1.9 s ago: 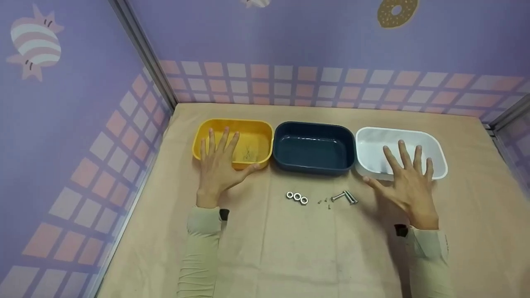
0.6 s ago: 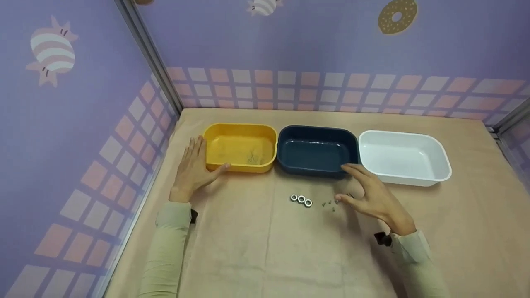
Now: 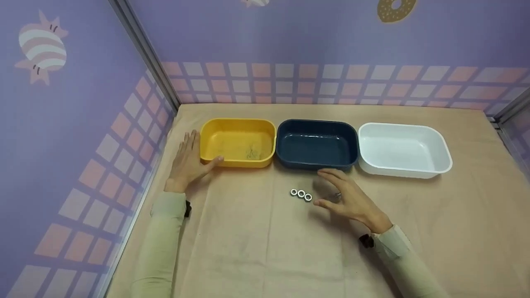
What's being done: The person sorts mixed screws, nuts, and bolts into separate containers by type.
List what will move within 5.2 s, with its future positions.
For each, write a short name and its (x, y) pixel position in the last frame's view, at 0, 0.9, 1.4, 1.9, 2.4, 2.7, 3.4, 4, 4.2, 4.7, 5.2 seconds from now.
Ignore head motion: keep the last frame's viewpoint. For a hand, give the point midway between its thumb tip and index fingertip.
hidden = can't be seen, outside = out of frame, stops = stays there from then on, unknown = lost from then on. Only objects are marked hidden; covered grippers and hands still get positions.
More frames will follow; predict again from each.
silver hex nut: (308, 198) (308, 198) (308, 197) (310, 195) (303, 181) (293, 171) (267, 151) (248, 135) (242, 134) (238, 133) hidden
right hand: (313, 184) (302, 196) (302, 196) (303, 194) (299, 180) (288, 171) (262, 151) (242, 135) (237, 132) (233, 130) (237, 125)

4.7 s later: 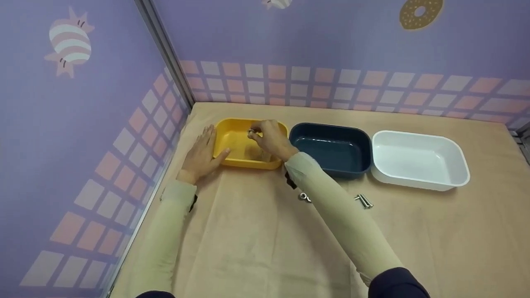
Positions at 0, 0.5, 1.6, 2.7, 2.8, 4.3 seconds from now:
silver hex nut: (251, 133) hidden hidden (277, 153) stops
right hand: (245, 131) (250, 125) (268, 141) (296, 176) (297, 178) (304, 196)

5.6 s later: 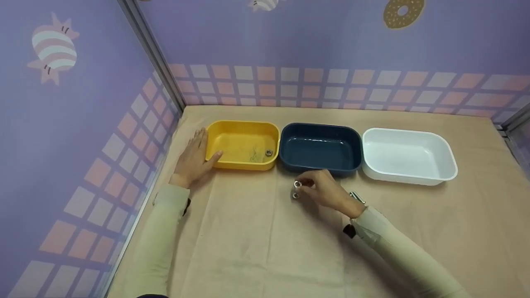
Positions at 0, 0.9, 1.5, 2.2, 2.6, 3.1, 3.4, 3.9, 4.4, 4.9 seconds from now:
silver hex nut: (297, 184) (265, 162) (246, 151) (241, 143) (241, 142) (234, 160) (234, 160) (234, 160) (234, 160) hidden
right hand: (293, 183) (262, 162) (241, 150) (238, 141) (238, 139) (238, 138) (237, 139) (239, 140) (252, 148) (261, 160)

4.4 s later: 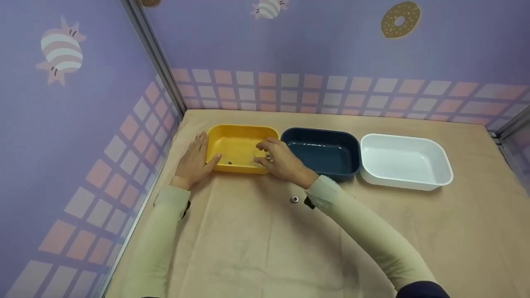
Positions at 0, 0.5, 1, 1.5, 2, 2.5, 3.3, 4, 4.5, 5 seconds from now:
silver hex nut: (295, 199) (295, 199) hidden hidden hidden (295, 198) (295, 199) (295, 195) (288, 185) (280, 173)
right hand: (252, 152) (261, 163) (267, 173) (276, 181) (288, 191) (290, 197) (291, 198) (289, 195) (284, 185) (275, 173)

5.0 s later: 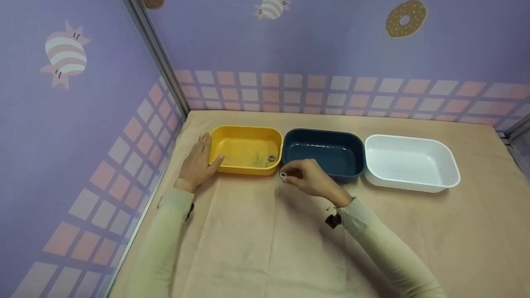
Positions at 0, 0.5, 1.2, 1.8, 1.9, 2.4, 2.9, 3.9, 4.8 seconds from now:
silver hex nut: (283, 175) (268, 162) (250, 146) (246, 135) (246, 135) (242, 155) stops
right hand: (278, 174) (264, 161) (244, 145) (240, 134) (240, 133) (240, 131) (245, 131) (264, 140) (307, 160)

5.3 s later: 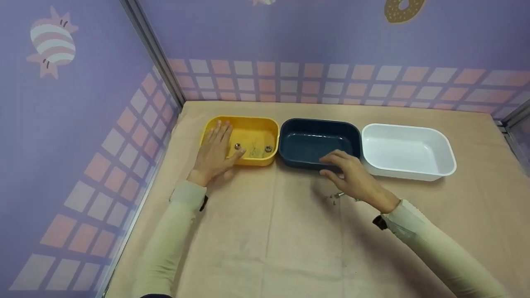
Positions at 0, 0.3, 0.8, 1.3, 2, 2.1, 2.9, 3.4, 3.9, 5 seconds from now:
tiny metal screw: (334, 203) hidden hidden hidden (334, 204) (334, 204) (335, 186) (334, 169) (328, 151) (318, 127)
left hand: (235, 135) (250, 137) (270, 138) (283, 138) (287, 139) unknown
right hand: (316, 164) (323, 172) (327, 186) (329, 199) (330, 201) (330, 202) (334, 185) (331, 168) (325, 151) (314, 124)

